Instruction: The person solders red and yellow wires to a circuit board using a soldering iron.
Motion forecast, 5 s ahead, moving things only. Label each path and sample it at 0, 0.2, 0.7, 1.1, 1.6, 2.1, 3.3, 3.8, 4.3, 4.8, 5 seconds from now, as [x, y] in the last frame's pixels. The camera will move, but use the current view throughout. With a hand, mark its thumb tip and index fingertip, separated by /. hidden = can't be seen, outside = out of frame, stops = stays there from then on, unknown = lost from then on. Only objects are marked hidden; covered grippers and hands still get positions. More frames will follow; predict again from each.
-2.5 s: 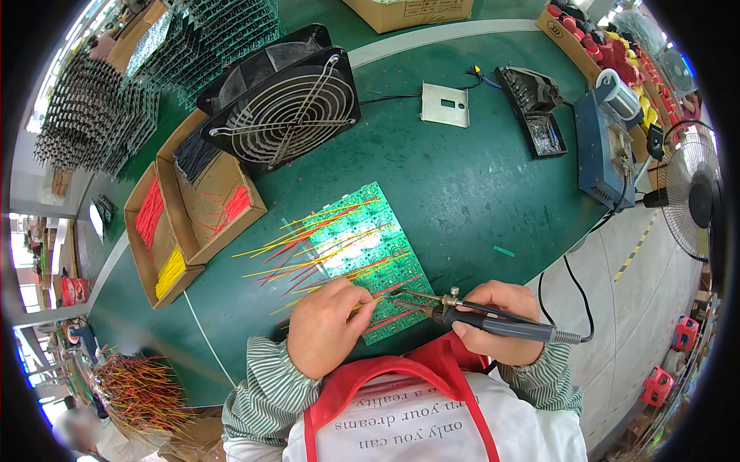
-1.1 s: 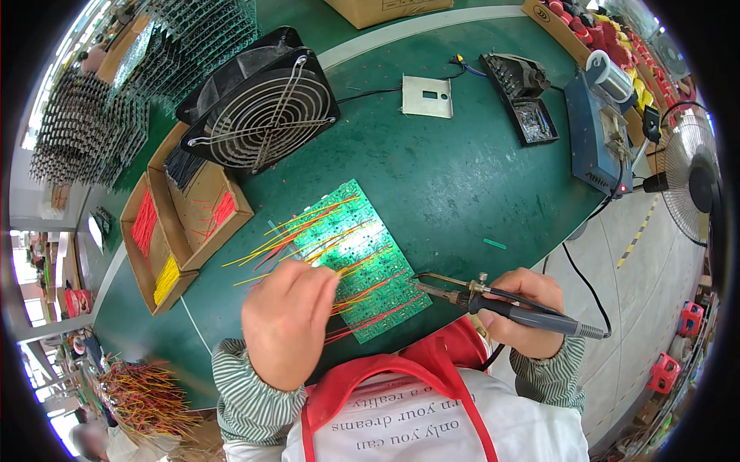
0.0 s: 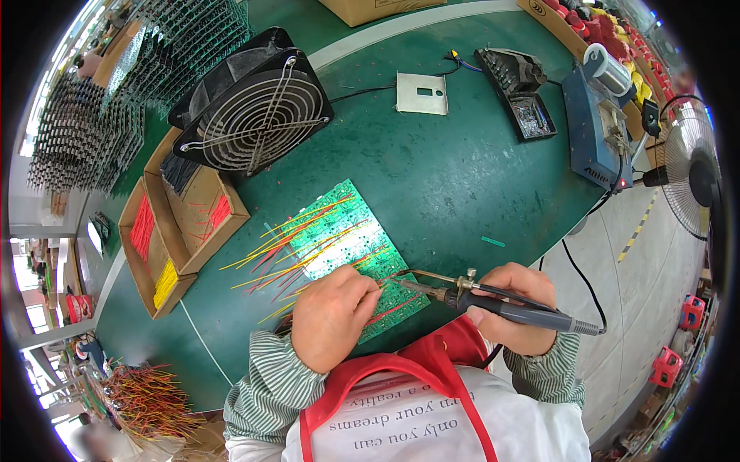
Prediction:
grey soldering iron with solder feeder: [499, 308] [497, 298] [438, 306] [439, 299] [441, 293] [433, 292] [463, 280] [488, 284] [502, 291] [496, 286] [496, 285]
green circuit board panel: [356, 260] [356, 260] [354, 261] [355, 260] [357, 264] [346, 256] [343, 250] stops
small bunch of yellow wires: [370, 291] [369, 293] [349, 298] [212, 287] [157, 228] [171, 277] [163, 310] [305, 296] [360, 273] [366, 266] [367, 266]
left hand: [375, 295]/[368, 292] [372, 299]/[365, 293] [340, 312]/[337, 308] [208, 302]/[206, 300] [152, 239]/[150, 239] [171, 275]/[166, 271] [183, 303]/[183, 301] [303, 304]/[295, 295] [379, 275]/[368, 268] stops
right hand: [469, 312]/[481, 295] [467, 308]/[479, 290] [409, 316]/[426, 281] [413, 314]/[431, 281] [421, 311]/[438, 280] [410, 308]/[425, 272] [443, 298]/[462, 266] [470, 300]/[489, 274] [478, 298]/[490, 281] [471, 291]/[483, 275] [471, 291]/[482, 274]

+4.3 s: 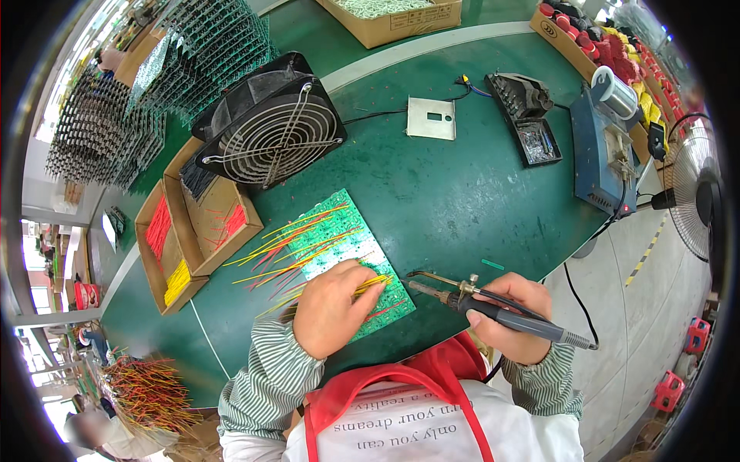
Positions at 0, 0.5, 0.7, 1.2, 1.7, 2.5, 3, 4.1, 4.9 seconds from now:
grey soldering iron with solder feeder: [495, 312] [490, 307] [490, 306] [502, 320] [471, 351] [455, 352] [467, 351] [471, 341] [493, 333]
small bunch of yellow wires: [363, 286] [369, 281] [370, 281] [344, 296] [336, 345] [340, 332] [341, 333] [360, 323] [372, 314]
left hand: [381, 290]/[371, 282] [383, 285]/[376, 280] [383, 284]/[375, 280] [346, 305]/[338, 301] [337, 349]/[334, 344] [353, 336]/[346, 331] [354, 335]/[348, 332] [368, 326]/[360, 322] [379, 319]/[372, 314]
right hand: [472, 317]/[484, 301] [466, 310]/[478, 296] [465, 310]/[478, 294] [476, 324]/[490, 307] [446, 356]/[458, 339] [431, 355]/[442, 341] [440, 354]/[452, 338] [449, 346]/[460, 331] [470, 339]/[480, 323]

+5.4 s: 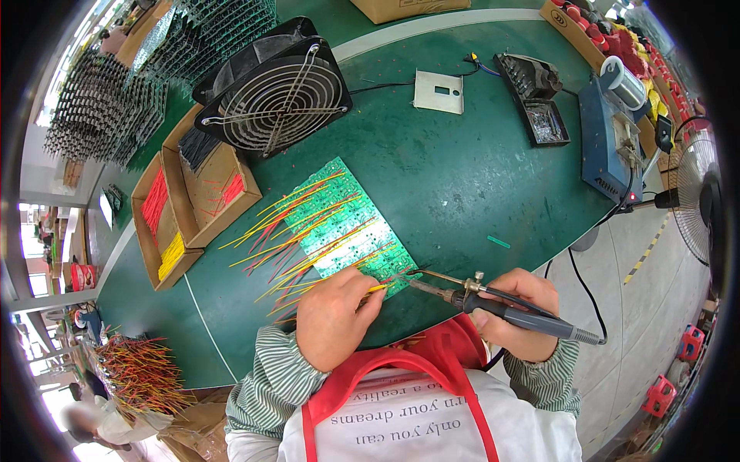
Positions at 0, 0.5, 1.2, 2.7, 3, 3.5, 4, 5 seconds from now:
grey soldering iron with solder feeder: [502, 310] [501, 312] [496, 311] [518, 299] [515, 300] [494, 266] [440, 266] [405, 258]
small bunch of yellow wires: [372, 290] [375, 287] [373, 285] [389, 278] [391, 277] [393, 279] [170, 275] hidden
left hand: [379, 295]/[372, 290] [372, 294]/[366, 286] [379, 293]/[370, 288] [400, 280]/[393, 274] [399, 280]/[394, 274] [389, 291]/[382, 285] [176, 284]/[173, 279] [217, 148]/[215, 145]
right hand: [478, 315]/[489, 298] [477, 317]/[488, 300] [472, 314]/[482, 298] [494, 305]/[507, 288] [490, 306]/[502, 289] [472, 271]/[482, 252] [418, 278]/[431, 250] [389, 290]/[405, 249]

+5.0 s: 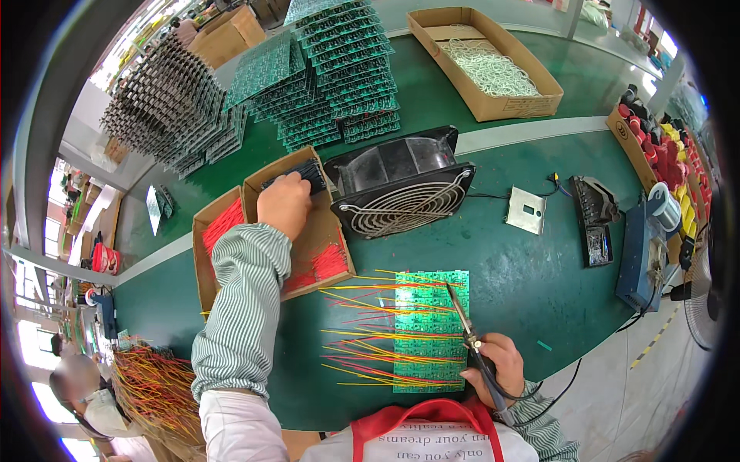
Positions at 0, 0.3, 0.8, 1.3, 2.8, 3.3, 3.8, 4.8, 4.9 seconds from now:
grey soldering iron with solder feeder: [476, 352] [471, 353] [496, 344] [514, 349] [506, 327] [524, 327] [519, 325] [532, 321] [535, 320]
green circuit board panel: [431, 331] [432, 331] [450, 336] [455, 336] [456, 329] stops
small bunch of black wires: [289, 178] [291, 179] [274, 209] [334, 251] [388, 303] [401, 301] [406, 302] [428, 296] [428, 295]
left hand: [304, 201]/[302, 198] [303, 199]/[304, 197] [283, 227]/[282, 225] [343, 270]/[342, 263] [402, 312]/[395, 304] [410, 304]/[405, 298] [421, 305]/[411, 298] [439, 300]/[431, 291] [438, 301]/[430, 292]
right hand: [456, 375]/[479, 346] [451, 376]/[469, 346] [471, 359]/[493, 330] [493, 360]/[515, 337] [483, 329]/[490, 316] [498, 329]/[507, 316] [496, 326]/[503, 314] [511, 322]/[517, 311] [514, 322]/[520, 312]

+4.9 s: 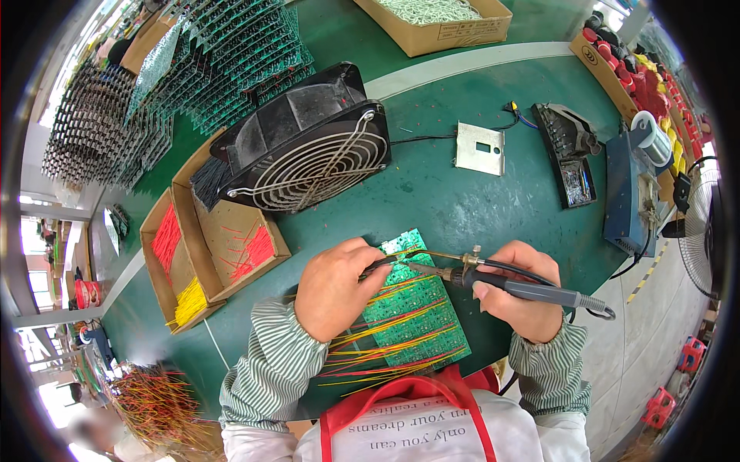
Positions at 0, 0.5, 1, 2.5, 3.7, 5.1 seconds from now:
grey soldering iron with solder feeder: [504, 284] [523, 282] [517, 278] [476, 326] [498, 321] [526, 315]
small bunch of black wires: [373, 266] [378, 253] [391, 255] [345, 310] [363, 305] [348, 278]
left hand: [386, 270]/[376, 261] [378, 260]/[373, 253] [404, 260]/[394, 252] [358, 314]/[351, 306] [375, 306]/[368, 300] [354, 279]/[351, 269]
right hand: [477, 289]/[485, 275] [497, 285]/[506, 273] [493, 281]/[501, 268] [449, 332]/[458, 315] [474, 326]/[482, 309] [503, 316]/[511, 304]

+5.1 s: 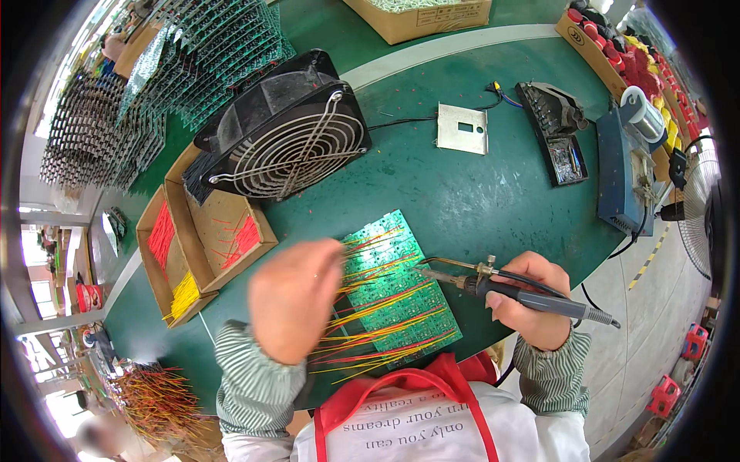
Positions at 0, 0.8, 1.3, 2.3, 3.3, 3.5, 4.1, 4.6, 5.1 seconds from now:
grey soldering iron with solder feeder: [517, 296] [528, 291] [487, 338] [488, 333] [507, 329] [514, 326] [515, 322] [519, 321] [534, 318]
small bunch of black wires: [330, 261] [389, 269] [343, 327] [294, 309] [312, 306] [370, 309] [380, 309] [380, 309] [401, 293]
left hand: [336, 262]/[333, 252] [398, 272]/[392, 265] [352, 326]/[347, 318] [298, 302]/[290, 294] [322, 297]/[318, 289] [373, 310]/[367, 304] [392, 311]/[384, 305] [391, 309]/[383, 305] [403, 301]/[394, 295]
right hand: [492, 297]/[500, 284] [501, 293]/[508, 279] [458, 342]/[473, 326] [462, 340]/[473, 322] [480, 334]/[489, 317] [487, 331]/[496, 314] [490, 326]/[500, 311] [493, 325]/[504, 309] [510, 323]/[517, 308]

